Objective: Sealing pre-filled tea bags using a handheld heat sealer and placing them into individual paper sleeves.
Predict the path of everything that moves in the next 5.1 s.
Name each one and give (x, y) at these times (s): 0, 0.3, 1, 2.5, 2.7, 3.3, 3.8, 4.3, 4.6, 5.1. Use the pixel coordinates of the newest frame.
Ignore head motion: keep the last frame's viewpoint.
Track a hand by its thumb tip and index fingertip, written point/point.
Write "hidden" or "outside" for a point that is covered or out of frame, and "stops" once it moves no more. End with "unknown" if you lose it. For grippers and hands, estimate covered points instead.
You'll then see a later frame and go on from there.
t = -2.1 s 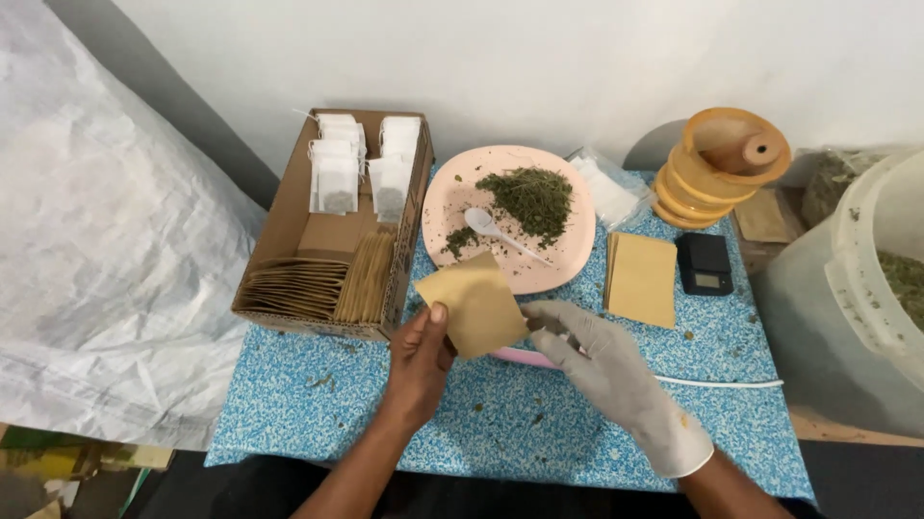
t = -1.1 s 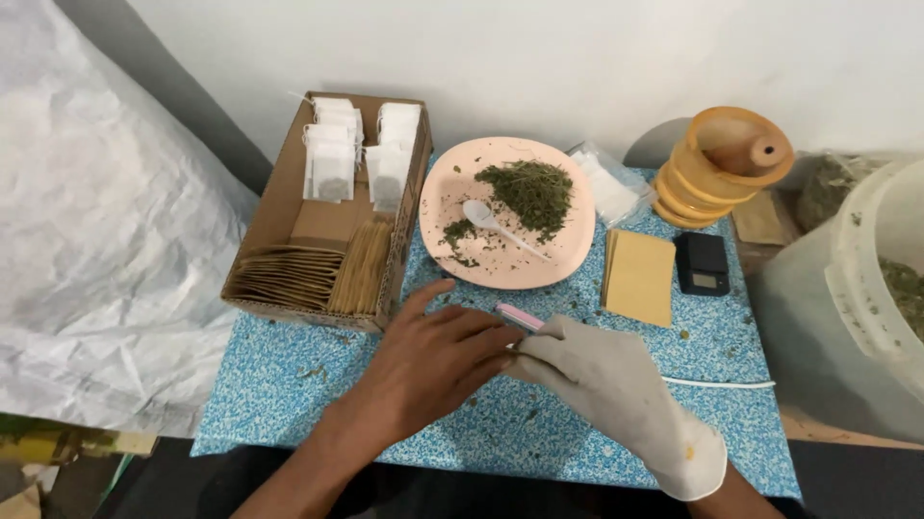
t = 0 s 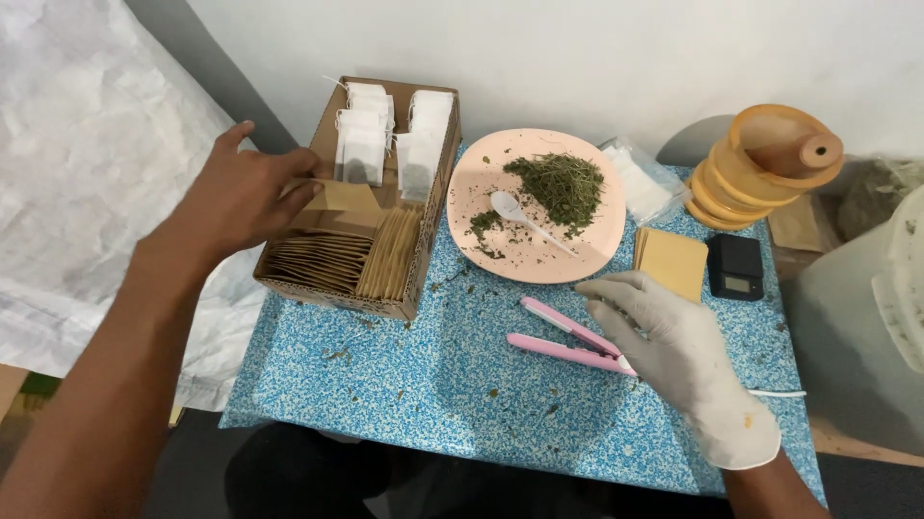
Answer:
brown paper sleeve: (344, 206) (349, 212) (355, 228) hidden hidden hidden hidden hidden hidden hidden
white filled tea bag: (417, 167) (417, 167) (417, 167) (417, 167) (417, 167) (418, 166) (408, 133) (438, 137) (539, 272) (572, 303)
left hand: (310, 188)/(308, 181) (318, 205)/(318, 192) (334, 224)/(336, 222) (364, 162)/(355, 172) (396, 161)/(382, 167) (406, 167)/(399, 170) (390, 133)/(383, 130) (423, 152)/(415, 162) (511, 285)/(506, 286) (543, 320)/(531, 317)
right hand: (595, 310)/(581, 289) (590, 307)/(579, 287) (567, 316)/(558, 303) (563, 315)/(557, 303) (562, 312)/(558, 300) (568, 310)/(562, 295) (568, 311)/(562, 295) (596, 283)/(586, 260) (590, 291)/(588, 240) (577, 290)/(571, 283)

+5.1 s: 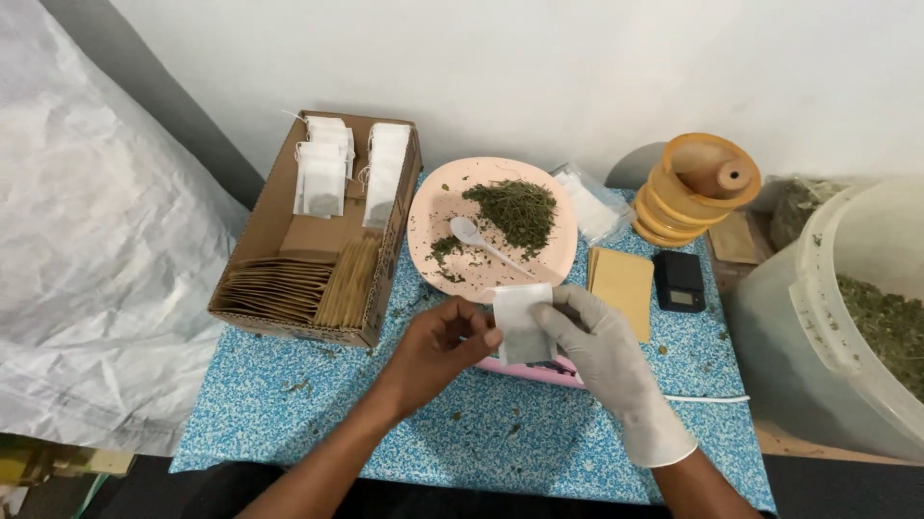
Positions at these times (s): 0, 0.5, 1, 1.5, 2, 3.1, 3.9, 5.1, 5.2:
white filled tea bag: (523, 323) (509, 333) (501, 344) (471, 327) (472, 329) (504, 367) (505, 368) hidden hidden
pink handheld heat sealer: (537, 371) (537, 371) (537, 371) (525, 358) (534, 343) (525, 356) (523, 353) (506, 363) (506, 361)
left hand: (496, 341)/(486, 338) (503, 368)/(484, 287) (490, 360)/(476, 283) (464, 351)/(455, 275) (461, 352)/(454, 279) (494, 379)/(491, 318) (494, 380)/(492, 311) (487, 380)/(493, 342) (487, 378)/(491, 340)
right hand: (528, 311)/(522, 304) (524, 324)/(518, 322) (516, 338)/(512, 329) (518, 387)/(535, 334) (539, 373)/(546, 339) (532, 378)/(518, 340) (529, 373)/(515, 343) (515, 379)/(500, 347) (514, 378)/(500, 348)

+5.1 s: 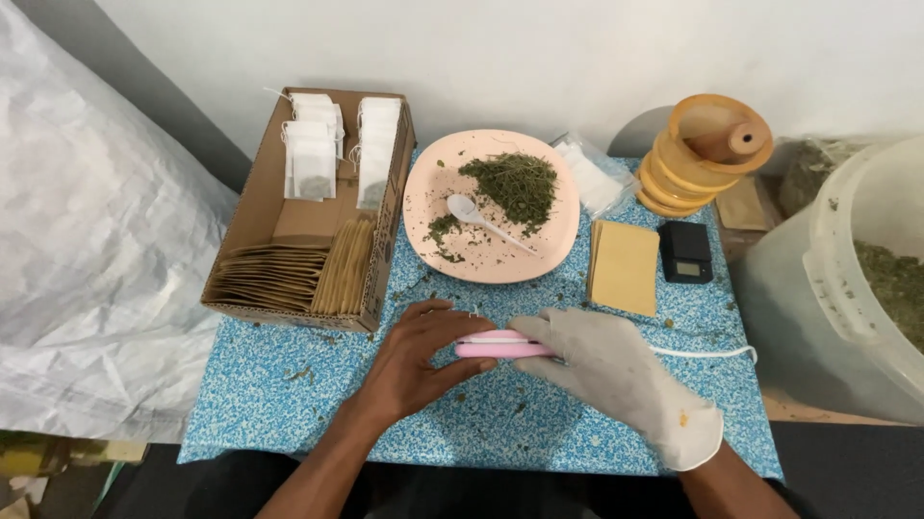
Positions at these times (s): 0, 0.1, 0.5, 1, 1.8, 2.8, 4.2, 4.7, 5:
pink handheld heat sealer: (508, 345) (508, 343) (503, 335) (500, 321) (496, 318) (498, 324) (501, 360) stops
left hand: (490, 362)/(494, 323) (490, 360)/(492, 322) (488, 354)/(472, 272) (475, 337)/(412, 243) (481, 331)/(486, 334) (484, 338)/(488, 336) (487, 365)/(496, 345) (483, 367)/(487, 327) (491, 371)/(504, 345)
right hand: (518, 360)/(502, 328) (517, 359)/(501, 329) (506, 357)/(511, 345) (506, 343)/(497, 318) (494, 341)/(489, 333) (489, 350)/(488, 321) (494, 378)/(515, 375) stops

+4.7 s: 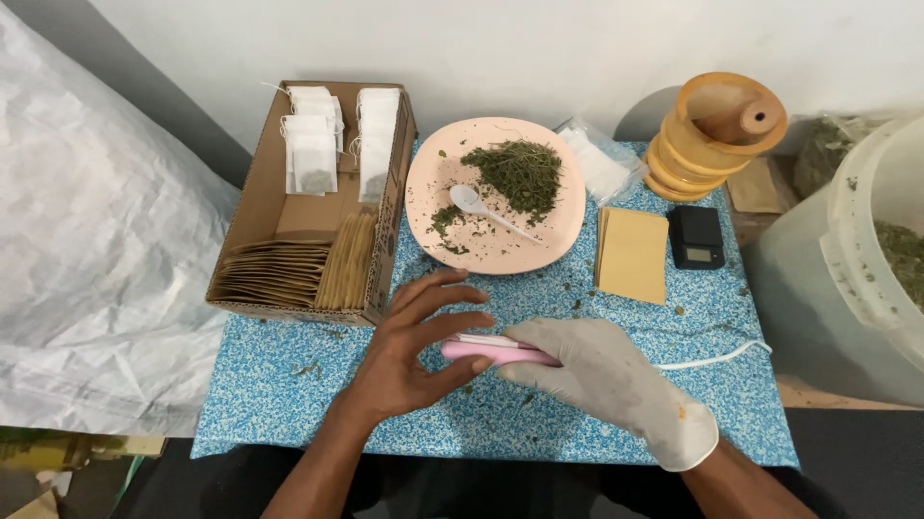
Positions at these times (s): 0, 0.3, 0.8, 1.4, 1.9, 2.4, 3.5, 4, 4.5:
white filled tea bag: hidden hidden hidden (485, 333) (486, 347) (489, 342) (489, 312) (495, 298) (492, 300)
pink handheld heat sealer: (501, 352) (508, 352) (516, 351) (514, 320) (507, 320) (510, 312) (511, 293) (521, 281) (521, 283)
left hand: (488, 361)/(491, 320) (496, 365)/(508, 338) (493, 363)/(505, 347) (489, 346)/(491, 316) (485, 333)/(491, 339) (480, 328)/(492, 332) (502, 302)/(507, 293) (510, 292)/(511, 280) (510, 294)/(511, 276)
right hand: (502, 375)/(516, 367) (501, 374)/(516, 367) (502, 370)/(512, 366) (516, 345)/(510, 318) (507, 341)/(500, 322) (507, 333)/(500, 322) (507, 313)/(507, 284) (524, 304)/(529, 271) (526, 303)/(530, 271)

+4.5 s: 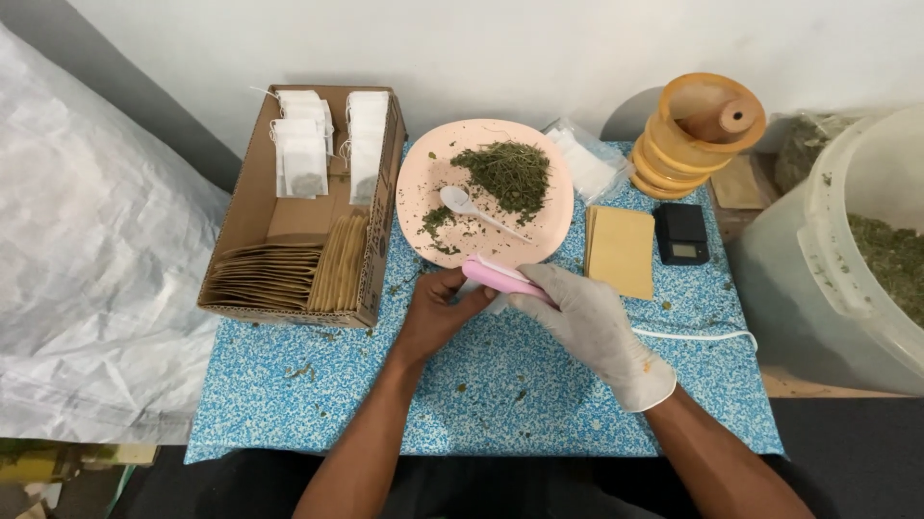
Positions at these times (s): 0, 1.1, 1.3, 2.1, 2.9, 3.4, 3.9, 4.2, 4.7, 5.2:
white filled tea bag: (484, 298) (465, 270) (459, 262) (458, 263) (459, 264) (465, 266) (466, 285) (470, 321) (481, 346) (478, 337)
pink handheld heat sealer: (511, 281) (544, 284) (559, 309) (544, 332) (520, 351) stops
brown paper sleeve: (621, 251) (621, 251) (621, 251) (621, 251) (621, 251) (619, 253) (588, 276) (520, 333) (489, 376) (487, 365)
left hand: (500, 292)/(502, 275) (478, 274)/(477, 274) (465, 261)/(466, 263) (464, 259)/(470, 262) (463, 261)/(468, 262) (467, 266)/(474, 265) (469, 292)/(485, 278) (475, 317)/(489, 319) (485, 348)/(502, 333) (475, 337)/(493, 322)
right hand: (517, 300)/(520, 269) (535, 302)/(541, 251) (544, 322)/(536, 279) (521, 352)/(531, 297) (617, 291)/(616, 273) (626, 292)/(636, 285) (623, 276)/(615, 277) (560, 303)/(532, 318) (513, 340)/(495, 355) (535, 348)/(508, 357)

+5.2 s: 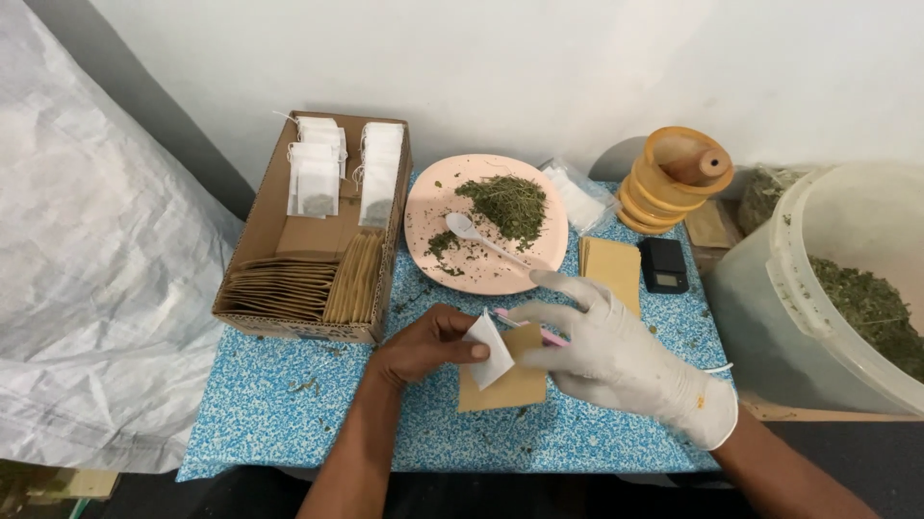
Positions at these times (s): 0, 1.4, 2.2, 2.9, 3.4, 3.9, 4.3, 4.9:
white filled tea bag: (488, 352) (495, 333) (578, 301) (555, 331) (538, 354) (538, 377) (541, 388) hidden
brown paper sleeve: (507, 372) (508, 334) (515, 303) (522, 333) (515, 348) (524, 375) (527, 355) (530, 364)
left hand: (486, 352)/(502, 338) (501, 324)/(509, 324) (495, 305)/(499, 299) (526, 310)/(517, 313) (509, 313)/(499, 327) (528, 339)/(509, 346) (546, 390)/(537, 313) (543, 412)/(546, 319)
right hand: (545, 360)/(521, 367) (516, 316)/(485, 306) (559, 293)/(553, 287) (511, 333)/(535, 350) (522, 313)/(537, 354) (529, 342)/(527, 351) (536, 332)/(527, 344) (545, 379)/(537, 380)

